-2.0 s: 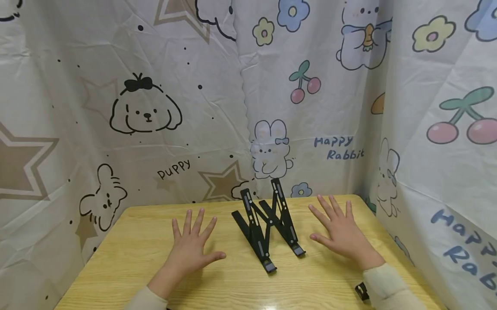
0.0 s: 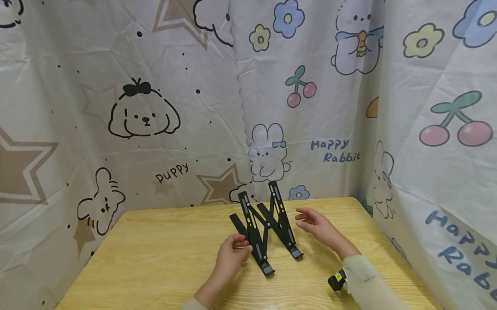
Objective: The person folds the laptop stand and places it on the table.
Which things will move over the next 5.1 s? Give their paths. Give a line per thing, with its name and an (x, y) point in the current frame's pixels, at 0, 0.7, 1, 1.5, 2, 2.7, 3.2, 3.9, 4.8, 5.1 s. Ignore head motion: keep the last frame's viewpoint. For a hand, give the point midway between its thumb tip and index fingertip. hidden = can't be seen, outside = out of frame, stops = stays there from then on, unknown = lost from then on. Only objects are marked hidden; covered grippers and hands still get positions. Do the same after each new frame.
right hand: (295, 214) (288, 220) (286, 224) (286, 223) (286, 227) (283, 232) (280, 234) (277, 235) (275, 233) (271, 234)

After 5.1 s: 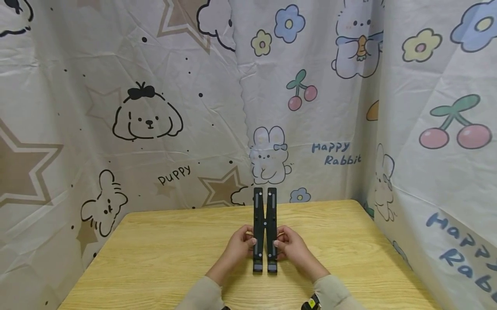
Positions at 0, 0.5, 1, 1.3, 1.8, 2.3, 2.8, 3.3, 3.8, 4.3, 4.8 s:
left hand: (256, 234) (256, 234) (256, 234) (256, 238) (256, 247) (257, 245) (258, 246) (258, 249) (254, 252) (250, 251) (245, 246)
right hand: (273, 235) (268, 236) (268, 236) (274, 230) (279, 200) (271, 190) (270, 192) (275, 193) (277, 195) (280, 197) (282, 199)

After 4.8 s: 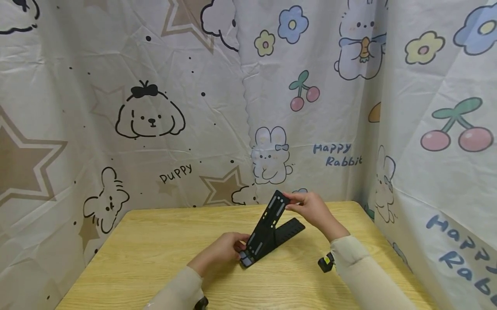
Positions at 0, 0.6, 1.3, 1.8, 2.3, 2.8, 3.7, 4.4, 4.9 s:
left hand: (245, 245) (243, 241) (257, 230) (259, 231) (259, 231) (259, 230) (253, 229) (250, 225) (249, 224)
right hand: (283, 199) (284, 201) (289, 216) (289, 223) (291, 225) (292, 225) (292, 232) (291, 238) (290, 242)

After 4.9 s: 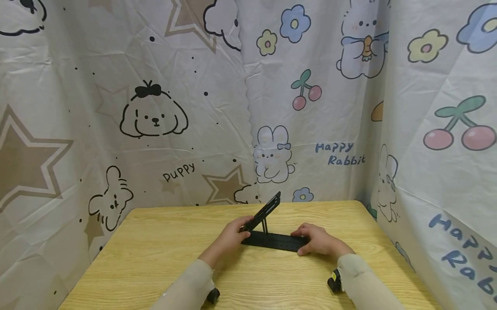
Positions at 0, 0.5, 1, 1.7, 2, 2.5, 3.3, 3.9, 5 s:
left hand: (251, 222) (251, 221) (251, 220) (251, 219) (253, 219) (254, 218) (252, 215) stops
right hand: (292, 240) (291, 244) (292, 248) (295, 245) (298, 241) (295, 246) (286, 253) (281, 255) (272, 258)

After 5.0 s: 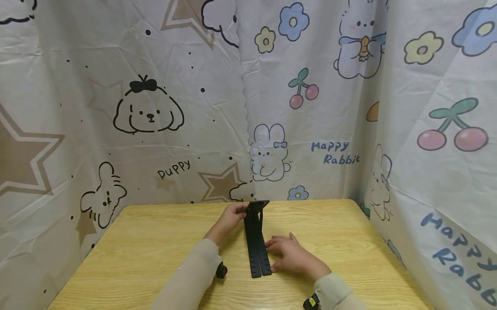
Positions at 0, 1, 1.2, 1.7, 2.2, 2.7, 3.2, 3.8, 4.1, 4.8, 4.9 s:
left hand: (249, 210) (242, 215) (245, 219) (248, 221) (249, 222) (247, 223) (249, 222) (249, 218) stops
right hand: (267, 256) (267, 231) (265, 225) (261, 219) (261, 219) (259, 220) (260, 222) (260, 219) stops

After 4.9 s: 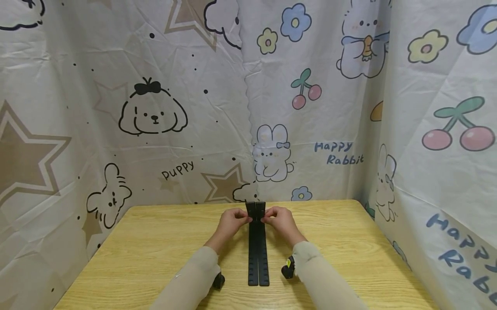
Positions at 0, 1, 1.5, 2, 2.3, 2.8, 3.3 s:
left hand: (250, 217) (251, 217) (251, 218) (251, 222) (252, 225) (252, 230) (251, 235)
right hand: (262, 217) (262, 216) (262, 218) (262, 222) (262, 224) (262, 229) (263, 234)

